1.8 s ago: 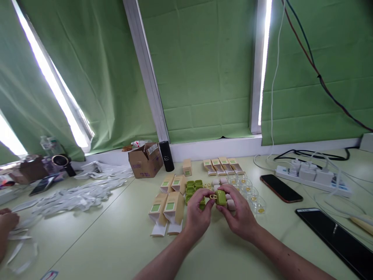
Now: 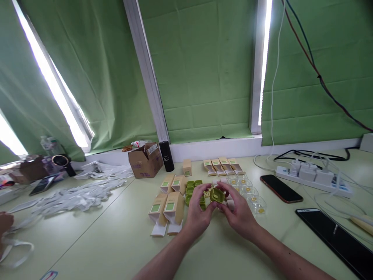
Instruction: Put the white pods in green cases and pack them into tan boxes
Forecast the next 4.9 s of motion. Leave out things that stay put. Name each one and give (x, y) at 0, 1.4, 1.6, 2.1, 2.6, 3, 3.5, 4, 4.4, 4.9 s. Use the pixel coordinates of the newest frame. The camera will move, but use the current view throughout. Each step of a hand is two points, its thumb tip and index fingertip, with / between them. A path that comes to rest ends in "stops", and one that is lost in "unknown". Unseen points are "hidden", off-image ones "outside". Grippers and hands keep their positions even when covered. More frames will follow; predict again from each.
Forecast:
green case lid: (217, 195) (217, 201) (217, 201) (217, 198) (216, 196) (205, 187) (195, 184) (194, 183) (196, 183) (192, 177)
left hand: (216, 201)/(212, 186) (215, 205)/(219, 194) (214, 203)/(218, 192) (214, 202)/(216, 191) (211, 201)/(213, 190) (204, 193)/(201, 182) (195, 185)/(192, 180) (195, 183)/(194, 186) (192, 182)/(195, 188) (192, 178)/(192, 185)
right hand: (219, 201)/(217, 185) (224, 197)/(220, 201) (225, 197)/(221, 201) (225, 198)/(222, 203) (225, 199)/(221, 203) (226, 199)/(221, 202) (215, 198)/(213, 203) (210, 199)/(210, 202) (209, 223)/(212, 231) (208, 237)/(211, 245)

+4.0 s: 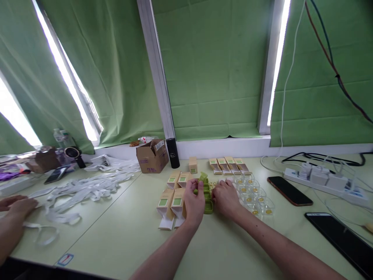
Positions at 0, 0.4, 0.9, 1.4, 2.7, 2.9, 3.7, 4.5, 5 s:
green case lid: (202, 180) (203, 180) (200, 174) hidden (198, 207) stops
left hand: (203, 180)/(200, 183) (200, 179)/(202, 185) (200, 175)/(200, 181) (193, 195)/(197, 197) (194, 212)/(195, 214) (194, 212)/(194, 211) (258, 255)/(260, 264) (196, 180)/(196, 175) (199, 172)/(197, 165)
right hand: (216, 196)/(216, 199) (216, 219)/(218, 227) (214, 233)/(217, 240) (215, 231)/(217, 239) (213, 218)/(215, 225) (234, 188)/(227, 193) (240, 183)/(228, 190) (214, 234)/(215, 237) (216, 237)/(214, 240)

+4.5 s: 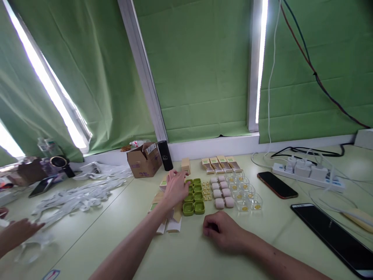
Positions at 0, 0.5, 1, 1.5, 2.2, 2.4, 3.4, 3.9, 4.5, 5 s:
tan box: (185, 166) (186, 164) (186, 164) (204, 175) (216, 216) (218, 215) (218, 215) (217, 214) (208, 200) (208, 197)
left hand: (188, 182)/(188, 177) (192, 173)/(189, 166) (190, 170)/(188, 166) (200, 187)/(208, 178) (212, 235)/(220, 217) (221, 231)/(218, 203) (207, 221)/(211, 207) (222, 232)/(213, 205) (207, 209)/(198, 193) (206, 206)/(210, 199)
right hand: (206, 235)/(207, 238) (208, 237)/(206, 241) (208, 235)/(205, 239) (229, 186)/(225, 189) (229, 193)/(225, 193) (228, 201)/(220, 197) (229, 202)/(220, 197) (231, 199)/(223, 193) (228, 201)/(223, 191) (223, 207)/(221, 188)

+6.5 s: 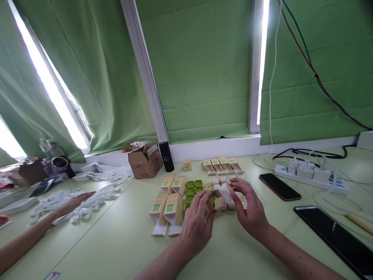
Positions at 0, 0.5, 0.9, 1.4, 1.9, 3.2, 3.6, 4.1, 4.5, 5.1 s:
tan box: (214, 200) (214, 198) (212, 197) (214, 201) (212, 198) (211, 196) (200, 192) (199, 189) stops
green-lidded case with clear base: hidden (213, 200) (212, 200) (216, 198) (220, 197) (220, 219) (229, 220) (232, 235) (223, 213) (223, 218)
left hand: (210, 211)/(210, 193) (210, 211)/(208, 189) (207, 209)/(205, 189) (213, 211)/(217, 194) (209, 208)/(212, 191) (210, 207)/(217, 193) (195, 198)/(200, 181) (195, 197)/(195, 179) (195, 195)/(191, 178) (196, 195)/(191, 178)
right hand: (234, 195)/(232, 186) (235, 201)/(222, 195) (230, 203)/(223, 201) (220, 201)/(222, 206) (228, 194)/(226, 197) (218, 207)/(223, 212) (223, 210)/(229, 215) (231, 226)/(232, 229) (222, 203)/(219, 205) (222, 206)/(219, 213)

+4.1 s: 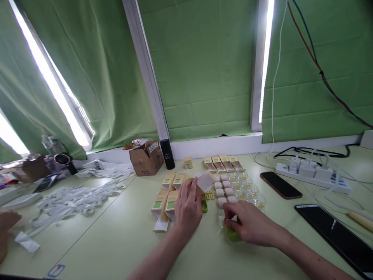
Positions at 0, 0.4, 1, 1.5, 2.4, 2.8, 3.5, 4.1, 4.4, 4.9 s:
tan box: (200, 187) (198, 185) (198, 186) (201, 186) (206, 186) (211, 177) (213, 180) (213, 181) (212, 182) (215, 179)
green-lidded case with clear base: (233, 232) (224, 210) (224, 214) (224, 217) (223, 222) stops
left hand: (197, 194)/(196, 177) (196, 192)/(193, 175) (197, 192)/(193, 175) (199, 191)/(192, 175) (198, 185)/(203, 179) (203, 175)/(203, 170) (210, 191)/(207, 174) (211, 191)/(207, 176) (211, 194)/(208, 177) (210, 192)/(206, 179)
right hand: (232, 222)/(233, 225) (223, 200)/(220, 203) (223, 203)/(220, 210) (222, 208)/(221, 214) (219, 189)/(212, 186) (216, 178)/(211, 178) (217, 182)/(218, 180) (216, 186)/(214, 180) (215, 188)/(215, 182) (220, 182)/(217, 179)

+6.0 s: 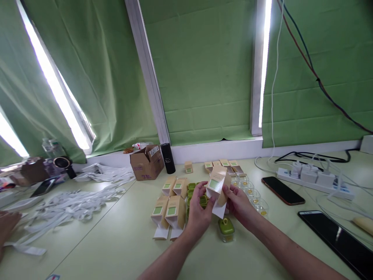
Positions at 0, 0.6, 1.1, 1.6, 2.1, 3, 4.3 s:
tan box: (219, 189) (221, 189) (217, 188) (221, 194) (196, 169) (202, 171) (204, 169)
left hand: (216, 196)/(207, 183) (204, 188)/(206, 185) (208, 191)/(206, 185) (202, 197)/(211, 200) (192, 175)/(190, 176) (201, 168)/(197, 167) (231, 237)/(230, 222)

